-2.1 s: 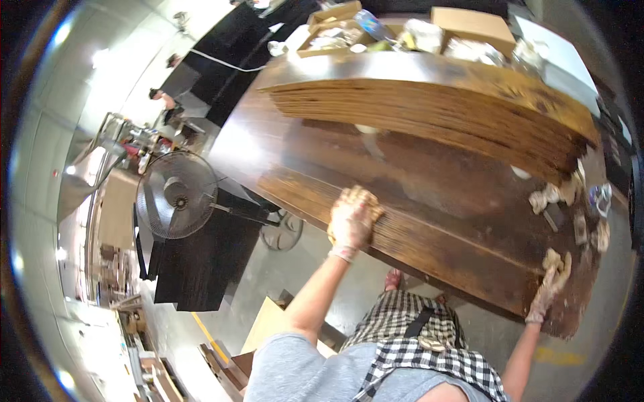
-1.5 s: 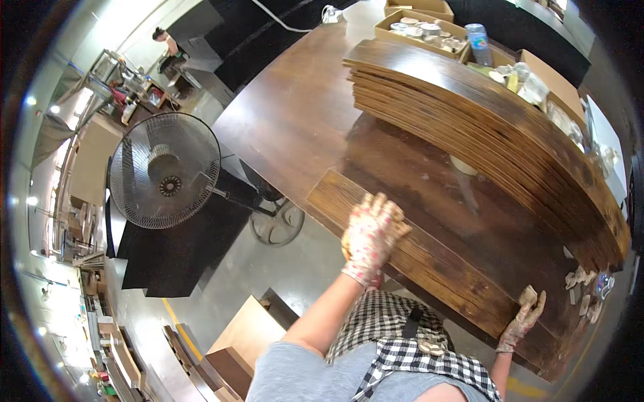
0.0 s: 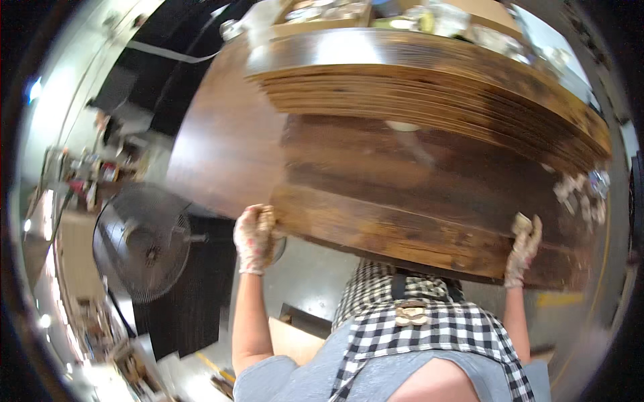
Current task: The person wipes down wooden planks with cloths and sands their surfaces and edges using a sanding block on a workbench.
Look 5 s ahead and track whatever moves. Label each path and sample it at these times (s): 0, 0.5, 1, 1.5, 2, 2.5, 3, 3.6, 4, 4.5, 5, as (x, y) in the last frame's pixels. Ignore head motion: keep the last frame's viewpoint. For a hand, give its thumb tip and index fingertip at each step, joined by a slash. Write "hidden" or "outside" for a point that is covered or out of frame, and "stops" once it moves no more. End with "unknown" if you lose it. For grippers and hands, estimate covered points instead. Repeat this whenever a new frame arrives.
long brown wooden plank: (392, 233) (441, 251) (434, 246) (443, 116) (439, 86) (466, 51) stops
stained tan cloth: (266, 230) (293, 237) (275, 233) (224, 151) (249, 109) (343, 172) hidden hidden hidden (301, 330) (342, 247)
small beige sanding block: (521, 224) (577, 262) (588, 255) (617, 134) (602, 120) (534, 168) hidden hidden hidden (483, 243) (479, 238)
left hand: (270, 212)/(266, 209) (296, 213)/(294, 211) (277, 209)/(278, 208) (218, 127)/(220, 130) (247, 83)/(248, 81) (261, 131)/(248, 62) (198, 120)/(88, 62) unknown
right hand: (524, 230)/(534, 217) (580, 263)/(588, 264) (592, 259)/(596, 258) unknown

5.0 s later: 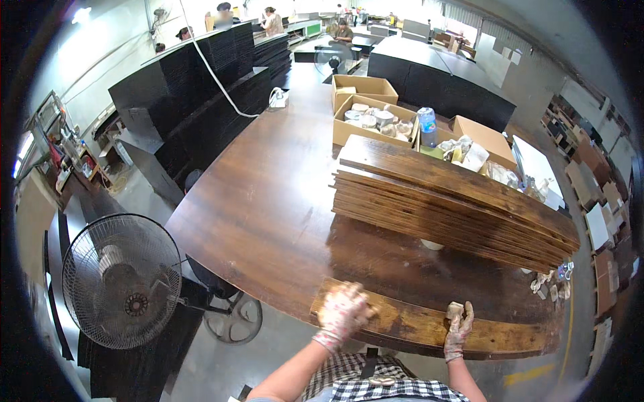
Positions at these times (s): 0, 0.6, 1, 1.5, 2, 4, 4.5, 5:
stained tan cloth: (354, 310) (370, 342) (357, 343) (357, 343) (345, 343) (445, 340) (440, 340) (508, 334)
small beige sanding block: (455, 311) (423, 303) (346, 279) (328, 274) (353, 290) (526, 325) (547, 327) (539, 336)
left hand: (375, 310)/(363, 298) (386, 343)/(390, 333) (391, 349)/(392, 338) (389, 353)/(395, 341) (378, 353)/(381, 342) (444, 339)/(450, 331) (438, 335)/(443, 327) (519, 345)/(520, 330)
right hand: (456, 314)/(468, 302) (425, 310)/(432, 294) (345, 287)/(345, 270) (328, 279)/(330, 265) (351, 295)/(356, 281) (528, 324)/(526, 327) (543, 323)/(547, 323) (542, 336)/(543, 336)

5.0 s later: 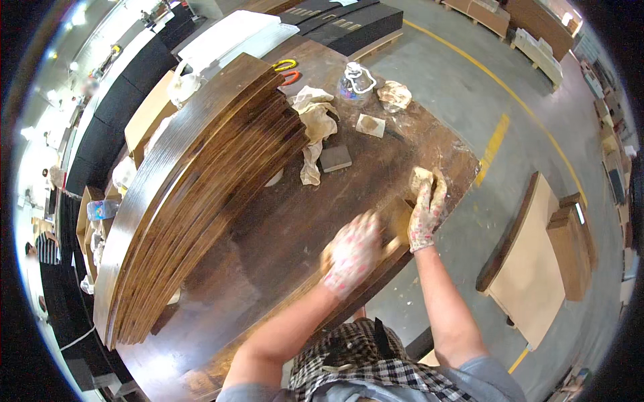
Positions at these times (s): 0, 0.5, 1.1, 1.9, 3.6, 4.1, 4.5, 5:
stained tan cloth: (347, 251) (298, 298) (185, 380) outside (216, 399) (218, 401) (209, 401) outside
small beige sanding block: (422, 181) (425, 167) (275, 321) (213, 393) outside (223, 383) (216, 385) (216, 385)
left hand: (388, 240)/(370, 218) (302, 292)/(290, 277) (171, 374)/(169, 369) outside/(201, 397) (203, 396)/(199, 388) (203, 398)/(200, 390) (193, 397)/(189, 390) (191, 400)/(186, 391)
right hand: (424, 180)/(433, 170) (431, 168)/(438, 157) (286, 323)/(275, 319) (220, 397)/(205, 394) outside/(206, 399) (231, 387)/(215, 380) (221, 387)/(208, 383) (219, 389)/(213, 384)

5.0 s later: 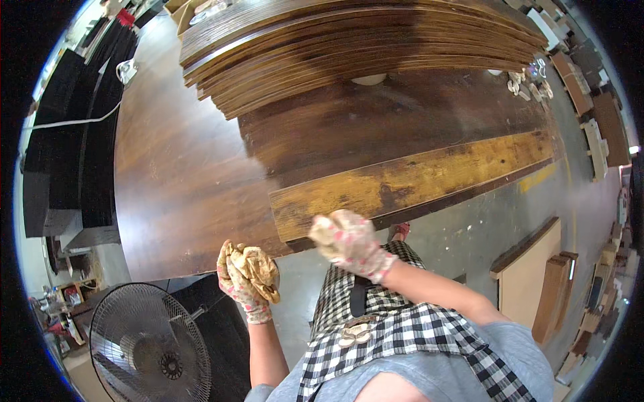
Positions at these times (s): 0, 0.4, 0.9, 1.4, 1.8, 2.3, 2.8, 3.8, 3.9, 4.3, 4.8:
stained tan cloth: (256, 270) (272, 258) (282, 245) (275, 252) (271, 255) (280, 251) (290, 246) (356, 224) (367, 214) (377, 209) (422, 184)
small beige sanding block: (323, 231) (343, 228) (359, 224) (372, 221) (334, 240) (366, 233) (360, 241) (511, 182) (490, 183) (430, 208) (471, 194)
left hand: (228, 259)/(225, 241) (243, 241)/(243, 223) (252, 223)/(254, 205) (245, 235)/(245, 218) (242, 240)/(240, 221) (250, 232)/(249, 214) (262, 224)/(264, 206) (337, 196)/(338, 178) (348, 186)/(349, 171) (362, 182)/(366, 169) (414, 165)/(417, 152)
right hand: (320, 241)/(320, 227) (342, 233)/(343, 222) (354, 231)/(350, 222) (369, 226)/(374, 210) (332, 249)/(330, 236) (364, 234)/(363, 235) (357, 249)/(362, 233) (507, 179)/(518, 176) (487, 185)/(496, 179) (425, 217)/(434, 196) (474, 193)/(474, 191)

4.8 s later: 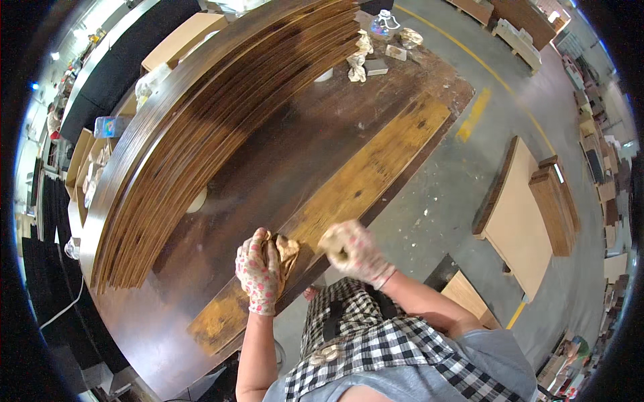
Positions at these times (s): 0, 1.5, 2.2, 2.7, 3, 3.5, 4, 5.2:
stained tan cloth: (282, 256) (282, 258) (353, 198) (351, 205) (354, 200) (355, 197) (350, 188) (396, 179)
small beige sanding block: (332, 242) (391, 182) (453, 125) (467, 107) (420, 164) (396, 187) (438, 83) (417, 96)
left hand: (267, 245)/(263, 232) (262, 248)/(260, 235) (338, 188)/(335, 173) (334, 191)/(330, 180) (334, 189)/(333, 176) (337, 186)/(334, 173) (328, 173)/(317, 161) (393, 192)/(384, 168)
right hand: (336, 239)/(335, 237) (394, 184)/(393, 181) (453, 125)/(452, 121) (465, 108)/(471, 98) (420, 173)/(419, 165) (397, 196)/(393, 179) (441, 79)/(436, 79) (422, 94)/(418, 89)

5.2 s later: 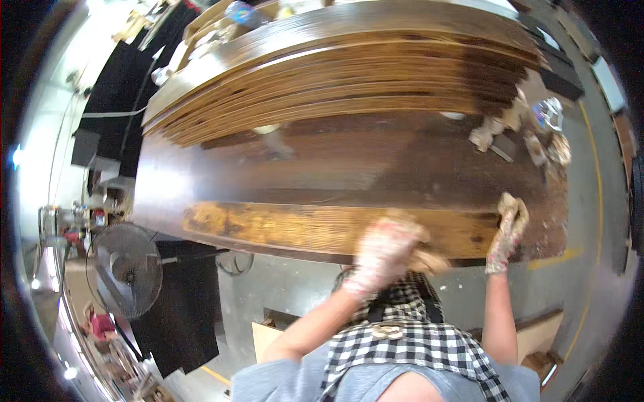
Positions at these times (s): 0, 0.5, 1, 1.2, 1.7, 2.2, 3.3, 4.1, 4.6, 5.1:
stained tan cloth: (415, 249) (228, 212) (230, 201) (330, 198) (406, 191) (530, 270) (247, 242) (217, 251) (214, 250) (212, 248)
small beige sanding block: (508, 205) (538, 212) (543, 208) (536, 205) (513, 201) (556, 277) (367, 181) (358, 186) (353, 188) (343, 189)
left hand: (403, 254)/(415, 232) (218, 216)/(209, 204) (263, 210)/(259, 194) (354, 237)/(355, 211) (432, 230)/(434, 202) (524, 291)/(533, 282) (251, 237)/(235, 219) (233, 240)/(224, 230) (229, 235)/(222, 228) (228, 236)/(220, 228)
right hand: (512, 209)/(516, 200) (539, 210)/(537, 201) (544, 204)/(552, 202) (541, 203)/(538, 196) (520, 210)/(523, 196) (562, 284)/(565, 270) (365, 188)/(376, 168) (358, 195)/(369, 171) (354, 197)/(363, 173) (346, 197)/(351, 174)

